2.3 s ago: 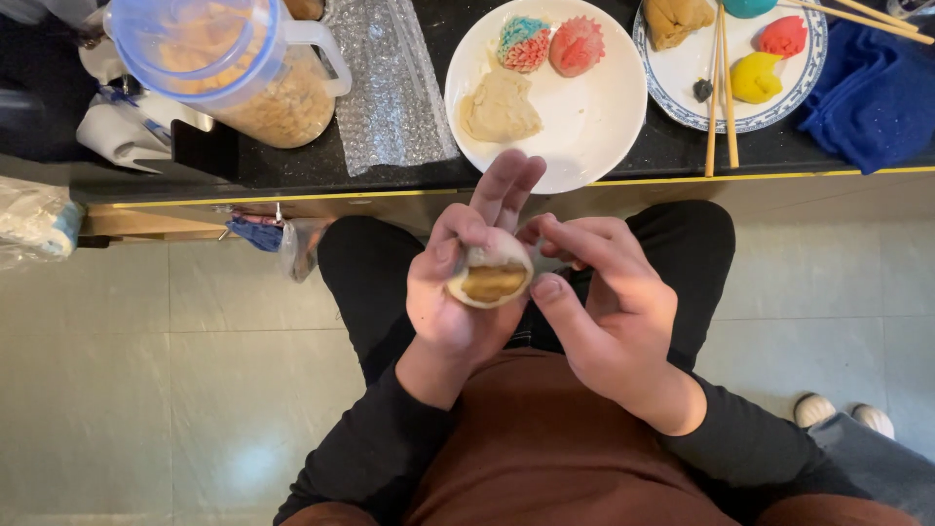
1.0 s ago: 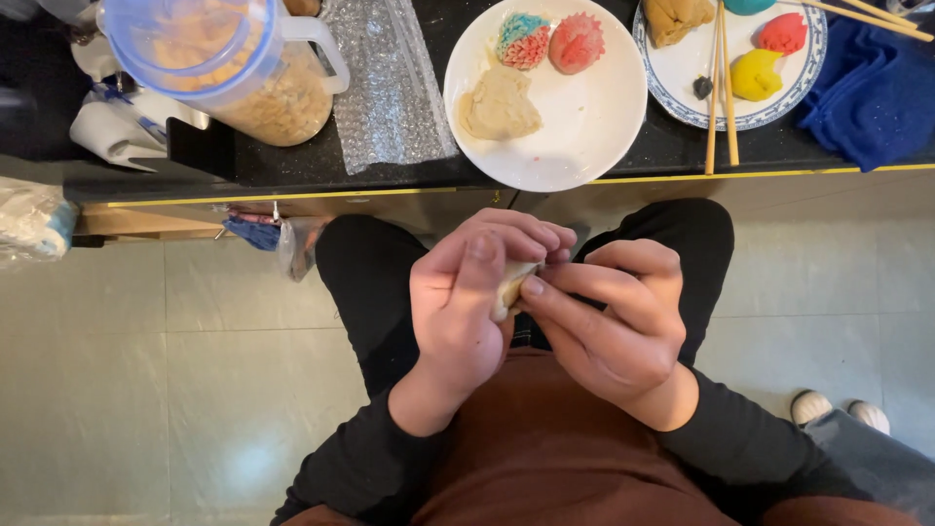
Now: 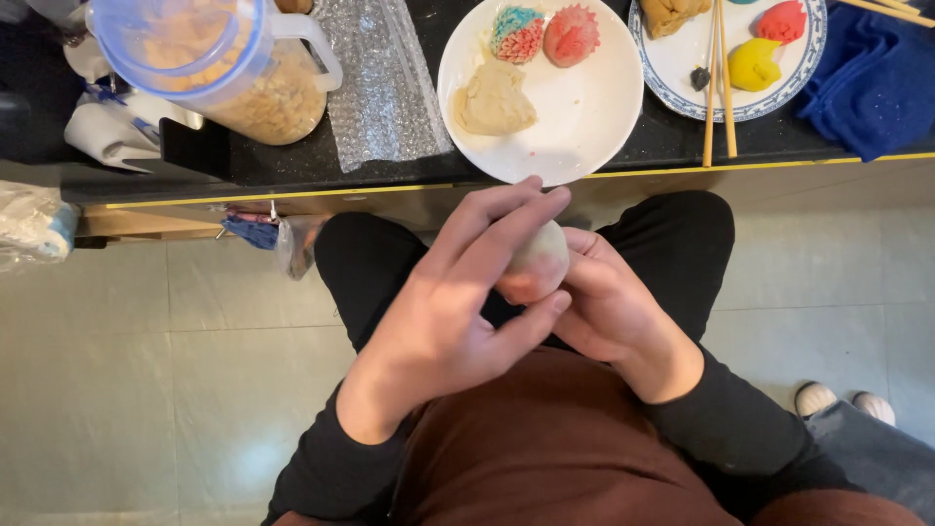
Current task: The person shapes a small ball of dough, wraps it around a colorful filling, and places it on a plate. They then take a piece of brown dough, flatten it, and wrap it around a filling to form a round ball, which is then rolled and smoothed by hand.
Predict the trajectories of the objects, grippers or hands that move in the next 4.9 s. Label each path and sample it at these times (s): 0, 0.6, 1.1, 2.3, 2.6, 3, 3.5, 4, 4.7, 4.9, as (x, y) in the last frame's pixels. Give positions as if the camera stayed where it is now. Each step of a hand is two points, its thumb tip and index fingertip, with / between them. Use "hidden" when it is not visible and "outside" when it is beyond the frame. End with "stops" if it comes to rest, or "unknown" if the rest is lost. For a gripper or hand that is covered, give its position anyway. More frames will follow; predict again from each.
multicolored dough ball with brown filling: (532, 263) (515, 294) (483, 230) (521, 256) (516, 263) (518, 265) (515, 282) (512, 278) (513, 267) (509, 267)
left hand: (558, 289)/(561, 198) (573, 272)/(566, 272) (447, 179)/(482, 186) (477, 207)/(539, 200) (483, 203)/(540, 212) (496, 208)/(540, 219) (519, 219)/(561, 259) (518, 207)/(542, 253) (506, 197)/(553, 227) (505, 200)/(543, 222)
right hand: (528, 259)/(521, 266) (522, 297)/(520, 309) (510, 250)/(513, 244) (508, 298)/(533, 221) (506, 290)/(524, 235) (519, 272)/(527, 238) (530, 311)/(527, 259) (528, 295)/(522, 254) (547, 243)/(537, 233) (528, 253)/(510, 251)

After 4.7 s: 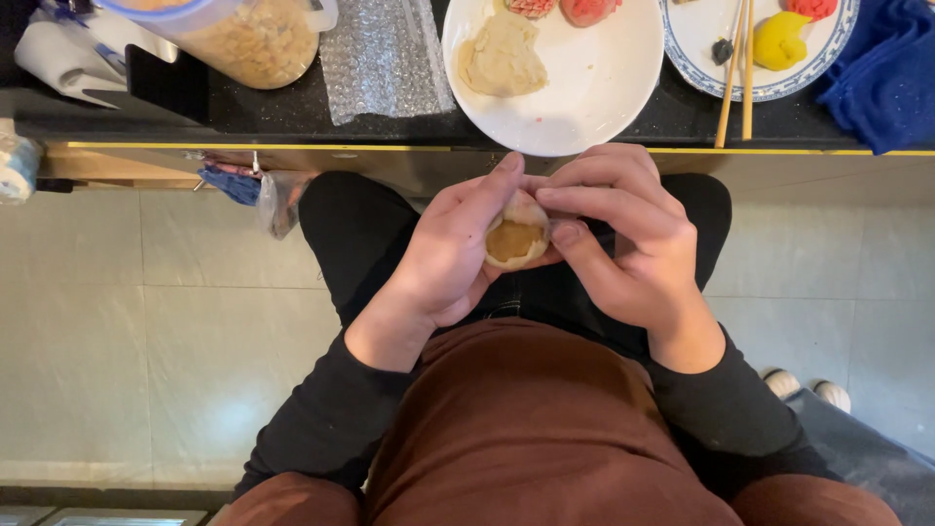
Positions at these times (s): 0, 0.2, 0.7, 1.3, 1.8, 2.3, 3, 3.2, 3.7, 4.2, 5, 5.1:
multicolored dough ball with brown filling: (516, 235) (511, 235) (510, 209) (518, 208) (523, 216) (513, 217) (525, 219) (531, 224) (529, 223) (519, 235) (517, 222) (518, 216)
left hand: (513, 158)/(560, 194) (511, 162)/(550, 189) (450, 151)/(525, 163) (481, 185)/(520, 148) (491, 167)/(536, 156) (480, 173)/(532, 157) (500, 183)/(534, 159) (506, 182)/(544, 168) (503, 175)/(549, 172) (507, 177)/(553, 189) (494, 166)/(547, 177) (457, 150)/(552, 152)
right hand: (554, 211)/(545, 199) (533, 220)/(514, 216) (497, 239)/(525, 168) (518, 210)/(521, 177) (513, 230)/(521, 184) (569, 212)/(571, 173) (580, 207)/(571, 215) (569, 214)/(564, 224) (555, 244)/(583, 195) (551, 259)/(568, 205) (551, 253)/(563, 161) (517, 279)/(522, 186)

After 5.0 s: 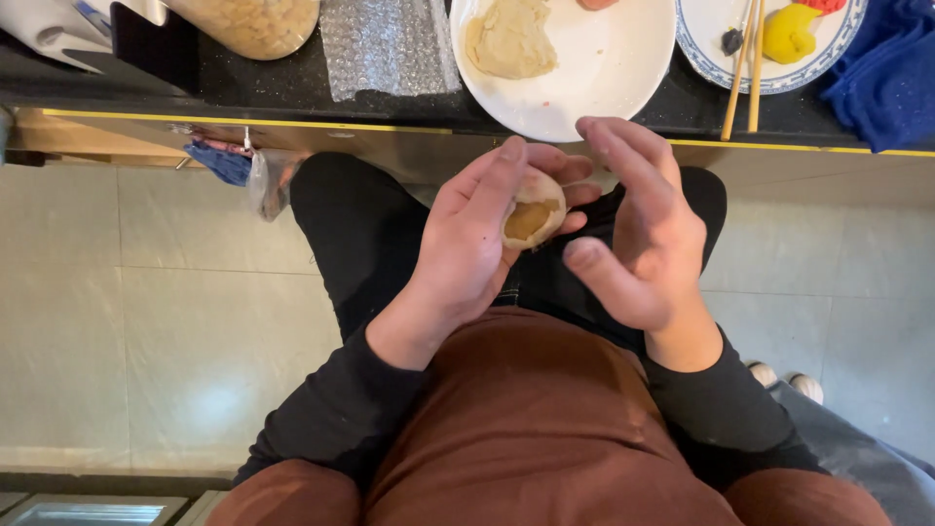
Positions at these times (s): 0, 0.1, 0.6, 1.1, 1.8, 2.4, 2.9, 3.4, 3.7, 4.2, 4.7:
multicolored dough ball with brown filling: (530, 209) (533, 202) (533, 186) (542, 207) (536, 218) (567, 185) (556, 211) (587, 193) (604, 190) (583, 211) (586, 208)
left hand: (510, 149)/(562, 163) (472, 131)/(567, 138) (531, 193)/(531, 132) (516, 184)/(551, 139) (513, 139)/(582, 139) (539, 171)/(564, 138) (500, 143)/(597, 167) (484, 168)/(544, 117) (565, 225)/(556, 173) (611, 245)/(607, 192) (593, 221)/(602, 194)
right hand: (566, 241)/(583, 145) (530, 267)/(539, 171) (535, 213)/(543, 157) (549, 240)/(547, 176) (502, 262)/(537, 174) (592, 210)/(600, 120) (551, 255)/(575, 164) (571, 207)/(598, 125) (667, 137)/(585, 121) (626, 164)/(550, 140) (627, 178)/(562, 140)

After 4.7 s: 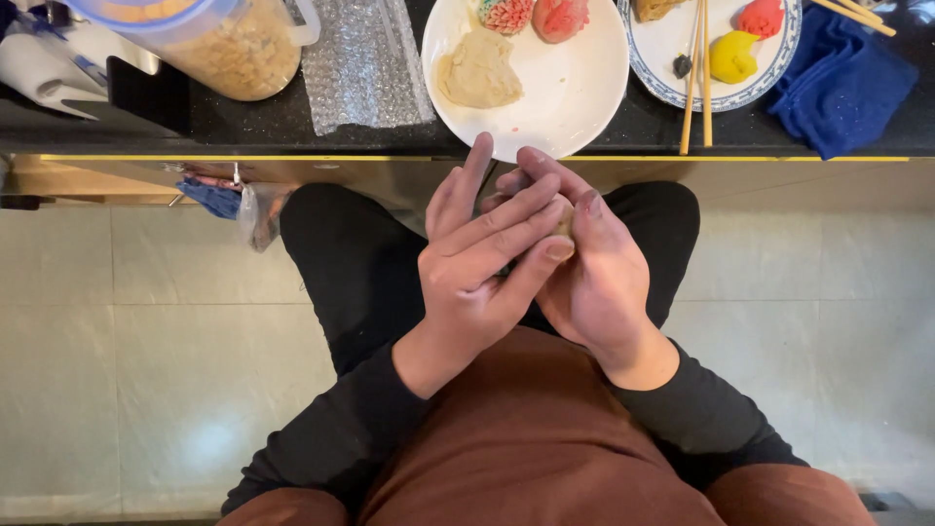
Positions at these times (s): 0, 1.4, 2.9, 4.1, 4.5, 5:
multicolored dough ball with brown filling: (552, 222) (543, 218) (480, 238) (485, 240) (478, 240) (493, 247)
left hand: (559, 234)/(564, 209) (555, 266)/(575, 211) (461, 181)/(494, 194) (457, 171)/(514, 199) (459, 182)/(498, 191) (486, 203)/(523, 208)
right hand: (587, 193)/(528, 162) (592, 192)/(547, 147) (495, 239)/(491, 229) (493, 261)/(520, 244) (512, 258)/(533, 244) (499, 258)/(545, 206)

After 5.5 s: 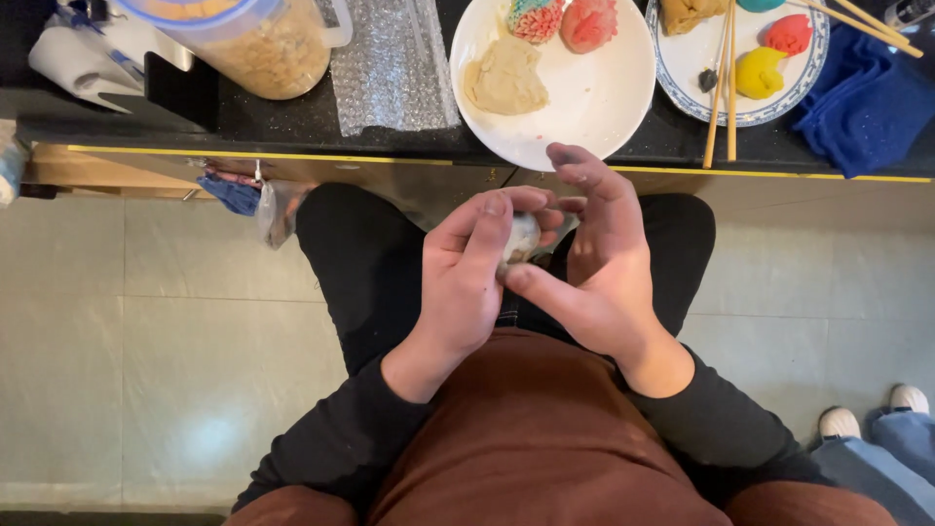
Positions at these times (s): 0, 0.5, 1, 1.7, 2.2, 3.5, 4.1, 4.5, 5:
multicolored dough ball with brown filling: (516, 244) (501, 250) (484, 249) (500, 252) (500, 239) (515, 231) (468, 261) (476, 274) (478, 249)
left hand: (500, 203)/(539, 207) (478, 209)/(522, 164) (451, 165)/(544, 163) (438, 268)/(452, 156) (448, 173)/(517, 128) (437, 167)/(530, 127) (370, 189)/(441, 114) (397, 223)/(443, 153) (394, 171)/(482, 110)
right hand: (510, 271)/(563, 176) (561, 246)/(563, 181) (543, 298)/(523, 236) (490, 256)/(483, 107) (649, 227)/(610, 89) (681, 227)/(674, 95) (427, 346)/(384, 259) (418, 389)/(364, 315) (596, 204)/(567, 70)

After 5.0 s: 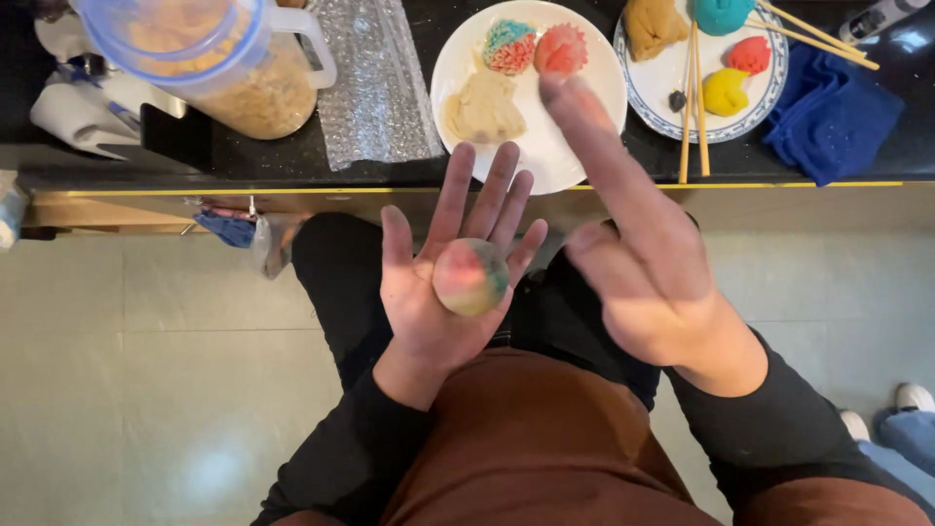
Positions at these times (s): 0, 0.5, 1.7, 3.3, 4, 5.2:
multicolored dough ball with brown filling: (470, 276) hidden (533, 298) (528, 256) (533, 279) (468, 232)
left hand: (387, 206)/(468, 145) (364, 230)/(400, 158) (433, 272)/(462, 156) (396, 266)/(483, 153) (443, 208)/(536, 155) (400, 164)/(465, 130)
right hand: (573, 235)/(539, 115) (399, 394)/(346, 314) (651, 227)/(570, 133) (516, 337)/(493, 174) (580, 310)/(582, 219) (677, 142)/(661, 156)

